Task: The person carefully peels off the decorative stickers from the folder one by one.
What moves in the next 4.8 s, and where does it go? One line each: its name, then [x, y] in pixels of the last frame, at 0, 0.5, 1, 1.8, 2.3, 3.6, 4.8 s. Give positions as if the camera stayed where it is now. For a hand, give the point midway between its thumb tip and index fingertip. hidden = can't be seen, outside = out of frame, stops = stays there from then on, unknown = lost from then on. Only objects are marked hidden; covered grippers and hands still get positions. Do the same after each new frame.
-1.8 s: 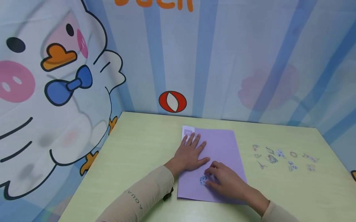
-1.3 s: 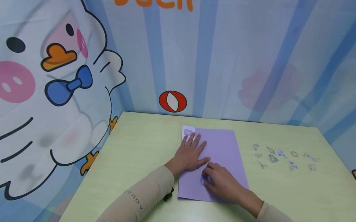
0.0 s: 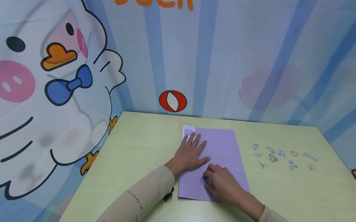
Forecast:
round light-blue flower sticker: [204, 180] [204, 180] [204, 180] [204, 180] [204, 180] [226, 165] [277, 168]
right hand: [202, 176] [202, 177] [202, 176] [202, 175] [202, 171] [225, 159] [270, 166]

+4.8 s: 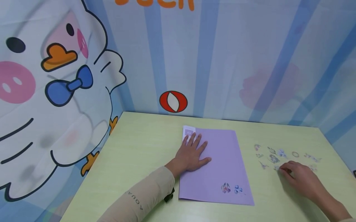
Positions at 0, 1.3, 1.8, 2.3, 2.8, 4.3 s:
pink and purple flower sticker: [226, 188] [226, 188] [226, 188] [226, 188] [225, 188] [295, 177]
right hand: [270, 166] [265, 165] [227, 177] [220, 182] [221, 180] [288, 175]

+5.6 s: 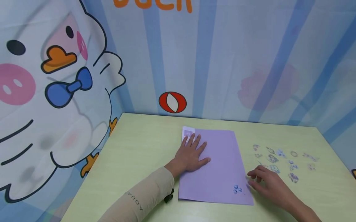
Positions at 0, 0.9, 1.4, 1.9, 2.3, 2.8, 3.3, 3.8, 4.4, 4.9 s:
blue blossom cluster sticker: [238, 189] [238, 189] [237, 189] [237, 189] [237, 189] [237, 190] [237, 190] [237, 190] [240, 189] [255, 179]
right hand: [241, 174] [231, 184] [230, 184] [231, 183] [231, 183] [231, 182] [231, 183] [231, 180] [236, 182] [251, 171]

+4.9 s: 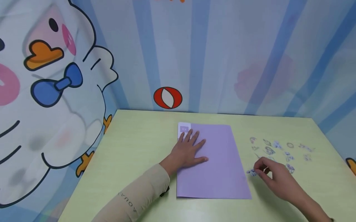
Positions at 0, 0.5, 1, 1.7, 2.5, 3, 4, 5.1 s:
blue blossom cluster sticker: [252, 173] [306, 156] [307, 169] [309, 171] [312, 171] [315, 175] [320, 178] [320, 178]
right hand: [248, 164] [294, 153] [297, 166] [300, 168] [304, 168] [306, 168] [250, 155] [198, 174]

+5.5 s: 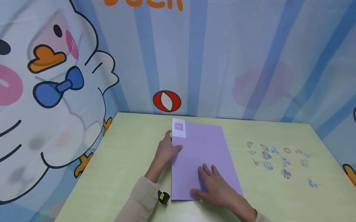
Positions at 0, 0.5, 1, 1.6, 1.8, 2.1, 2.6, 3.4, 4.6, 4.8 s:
purple folder: [203, 159] [199, 151] [199, 135] [222, 126] [224, 128] [222, 130] [215, 140] [209, 148] [202, 171] [202, 171]
left hand: [176, 136] [175, 129] [183, 124] [214, 145] [218, 151] [220, 156] [224, 157] unknown
right hand: [194, 174] [193, 162] [197, 151] [216, 147] [218, 148] [220, 148] [227, 143] [234, 135] [223, 149] [223, 152]

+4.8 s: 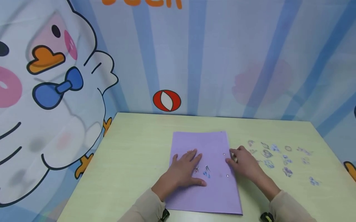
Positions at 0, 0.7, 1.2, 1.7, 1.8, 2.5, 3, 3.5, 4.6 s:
blue flower sprig sticker: [206, 172] [206, 172] [206, 172] [206, 173] [206, 172] [207, 175] [205, 174] [207, 177] [250, 170]
left hand: [201, 163] [191, 148] [193, 153] unknown
right hand: [224, 151] [217, 155] [208, 162] [205, 165] [205, 165] [204, 165] [205, 164] [207, 165] [248, 170]

